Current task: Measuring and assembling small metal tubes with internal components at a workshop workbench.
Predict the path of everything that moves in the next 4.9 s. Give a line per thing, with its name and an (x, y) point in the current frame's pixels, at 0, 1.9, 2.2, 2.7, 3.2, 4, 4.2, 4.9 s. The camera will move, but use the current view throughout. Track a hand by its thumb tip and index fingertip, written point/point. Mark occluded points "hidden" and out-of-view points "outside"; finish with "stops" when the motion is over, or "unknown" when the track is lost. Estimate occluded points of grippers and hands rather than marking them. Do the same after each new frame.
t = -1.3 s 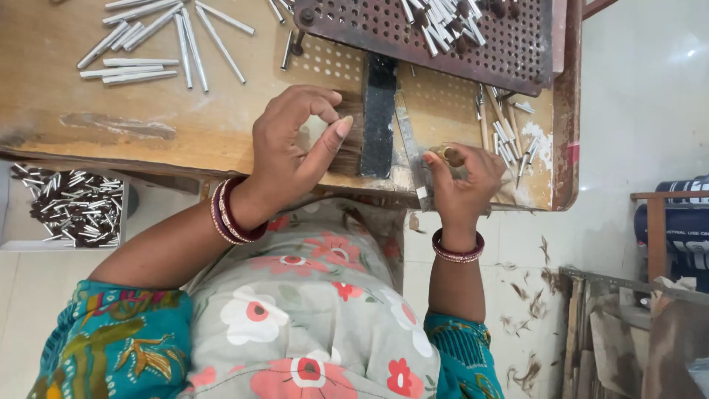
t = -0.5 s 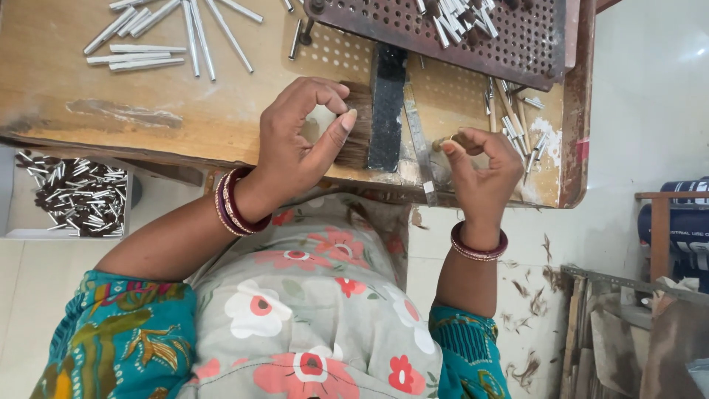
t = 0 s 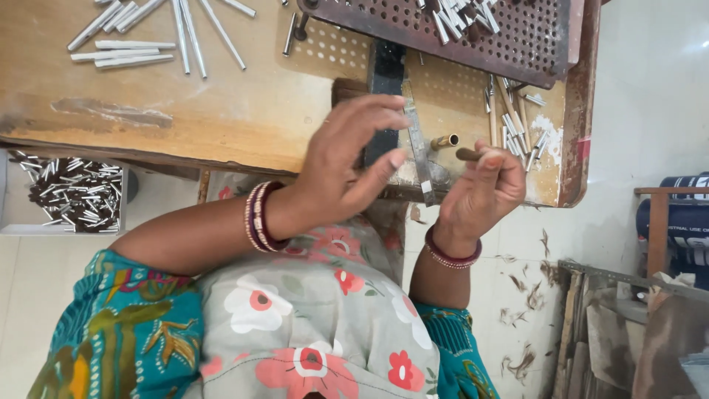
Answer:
silver metal ferrule: hidden hidden (423, 186) (422, 196) (410, 198) (410, 198) (409, 202) (373, 135)
tuft of brown bristles: (469, 155) (471, 181) (441, 189) (438, 199) hidden hidden hidden hidden
left hand: (401, 153)/(400, 123) outside (396, 186)/(412, 172) (399, 196)/(412, 184) (391, 196)/(406, 182) (398, 205)/(402, 191) (392, 203)/(399, 192) (370, 149)/(377, 139)
right hand: (495, 161)/(489, 156) (488, 188)/(488, 180) (465, 194)/(455, 182) (450, 206)/(448, 193) (409, 218)/(431, 189) (408, 261)/(440, 184) (410, 204)/(417, 189) (464, 138)/(475, 129)

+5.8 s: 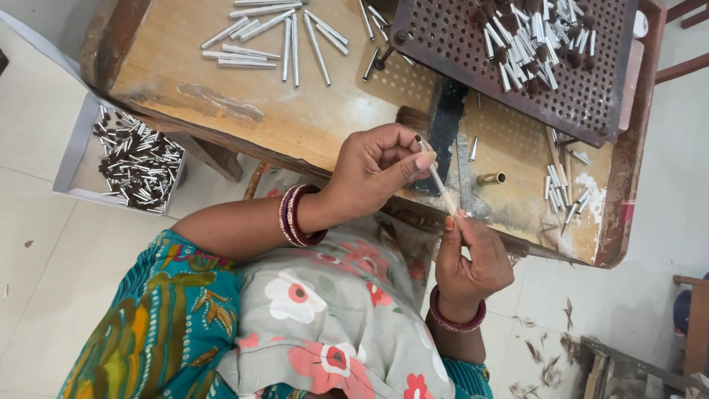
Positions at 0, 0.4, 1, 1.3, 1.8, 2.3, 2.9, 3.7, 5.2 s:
silver metal ferrule: (427, 155) (437, 174) (444, 226) (437, 225) (449, 219) (457, 234) (465, 251) (452, 220) hidden
thin wooden-handled brush: (450, 205) (530, 174) stops
tuft of brown bristles: (419, 140) (433, 169) (442, 184) (446, 191) (453, 203) (462, 222) (464, 237) (455, 208) hidden
left hand: (423, 157)/(422, 159) (434, 185)/(444, 179) (440, 207)/(438, 205) (436, 198)/(430, 205) (444, 219)/(439, 216) (448, 238)/(451, 237) (419, 259)/(414, 250) (447, 222)/(441, 211) (398, 175)/(397, 163)
right hand: (454, 215)/(461, 214) (485, 205)/(500, 194) (436, 235)/(443, 219) (430, 237)/(436, 228) (438, 233)/(444, 220) (446, 253)/(464, 249) (470, 259)/(470, 255) (436, 233)/(449, 221) (412, 166)/(420, 168)

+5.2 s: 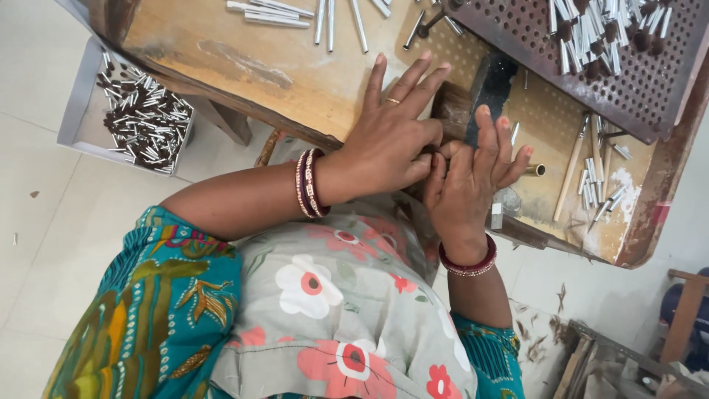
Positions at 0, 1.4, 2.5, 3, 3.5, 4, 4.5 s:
brass tube mould: (533, 170) (533, 170) (533, 170) (533, 170) (531, 188) (530, 183) (534, 179)
tuft of brown bristles: (436, 150) (494, 210) (519, 194) (535, 176) stops
left hand: (423, 161)/(423, 148) (485, 207)/(470, 206) (502, 187)/(554, 153) (508, 164)/(571, 108) (413, 169)/(462, 87) (439, 124)/(422, 118) (438, 119)/(431, 104)
right hand: (439, 152)/(447, 155) (500, 224)/(539, 207) (526, 185)/(527, 185) (503, 206)/(580, 175) (504, 176)/(521, 169) (495, 177)/(518, 180) (496, 171)/(515, 177)

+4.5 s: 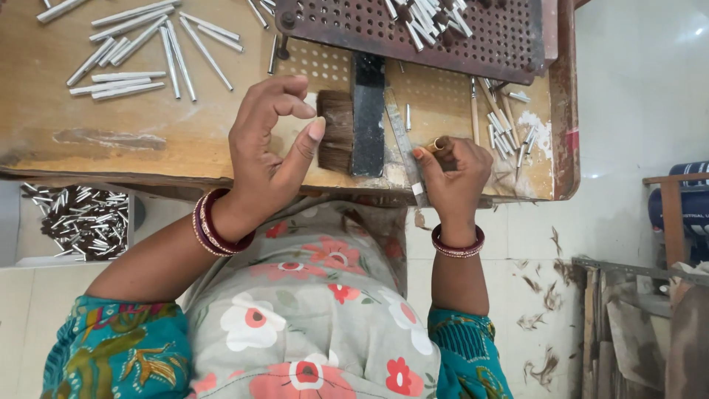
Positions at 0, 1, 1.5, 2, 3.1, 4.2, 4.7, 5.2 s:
brass tube mould: (441, 146) (426, 155) stops
silver metal ferrule: hidden hidden hidden hidden (398, 199) (383, 201) (393, 206) (411, 171)
tuft of brown bristles: (443, 142) (440, 186) (419, 185) (454, 187) (417, 202) hidden hidden hidden
left hand: (318, 123)/(306, 112) (423, 191)/(418, 184) (413, 192)/(409, 194) (223, 22)/(230, 17) (376, 201)/(389, 188) (376, 204)/(380, 193) (380, 213)/(385, 203) (354, 157)/(362, 139)
right hand: (412, 150)/(432, 150) (461, 195)/(453, 190) (419, 193)/(427, 187) (474, 193)/(478, 183) (430, 207)/(424, 193) (417, 219)/(436, 184) (396, 253)/(421, 188) (416, 184)/(423, 173)

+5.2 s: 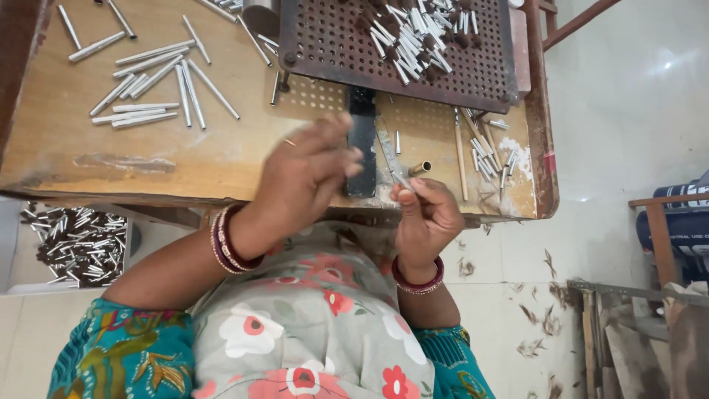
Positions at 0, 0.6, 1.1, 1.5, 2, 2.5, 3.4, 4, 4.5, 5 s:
silver metal ferrule: (403, 183) (353, 172) (351, 149) (357, 160) (355, 166) (386, 213) (381, 214) (406, 222) (425, 233) (418, 235)
thin wooden-handled brush: (461, 157) (459, 141) (420, 217) (393, 201) (437, 176) (455, 170) stops
tuft of brown bristles: hidden hidden hidden hidden (350, 160) (359, 174) (375, 199) (407, 208) (423, 219) (414, 222)
left hand: (351, 169)/(359, 153) (357, 174)/(349, 178) (346, 151)/(352, 145) (352, 162)/(356, 160) (362, 175)/(364, 175) (372, 202)/(376, 197) (367, 186)/(370, 194) (397, 228)/(402, 235) (385, 255)/(376, 244) (384, 250)/(377, 242)
right hand: (408, 194)/(415, 185) (454, 142)/(468, 139) (421, 216)/(431, 212) (399, 209)/(406, 207) (437, 185)/(445, 180) (386, 225)/(393, 210) (384, 230)/(387, 218) (401, 250)/(419, 240) (431, 241)/(430, 236) (428, 248)/(422, 238)

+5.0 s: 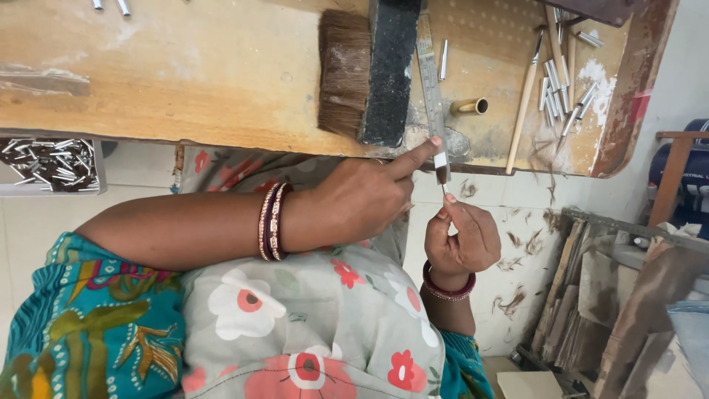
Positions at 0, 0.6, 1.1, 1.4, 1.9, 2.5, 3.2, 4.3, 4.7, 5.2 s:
silver metal ferrule: (444, 191) (416, 160) hidden hidden hidden hidden hidden hidden hidden hidden
tuft of brown bristles: (442, 174) (420, 142) hidden hidden hidden hidden hidden hidden hidden hidden
tuft of brown bristles: hidden hidden hidden hidden hidden (359, 92) (403, 139) (479, 118) (486, 107) hidden
left hand: (399, 204)/(392, 193) (402, 164)/(405, 144) (352, 131)/(366, 52) (389, 117)/outside (341, 93)/outside (347, 109)/(343, 77) (398, 135)/(379, 128) (460, 116)/(512, 50) (470, 106)/(518, 45) (424, 114)/(435, 58)
right hand: (453, 207)/(450, 196) (402, 170)/(415, 157) (426, 84)/(445, 72) (413, 122)/(426, 93) (411, 124)/(405, 81) (367, 86)/(377, 87) (415, 141)/(432, 131) (487, 107)/(483, 107) (477, 106)/(498, 91) (458, 102)/(488, 78)

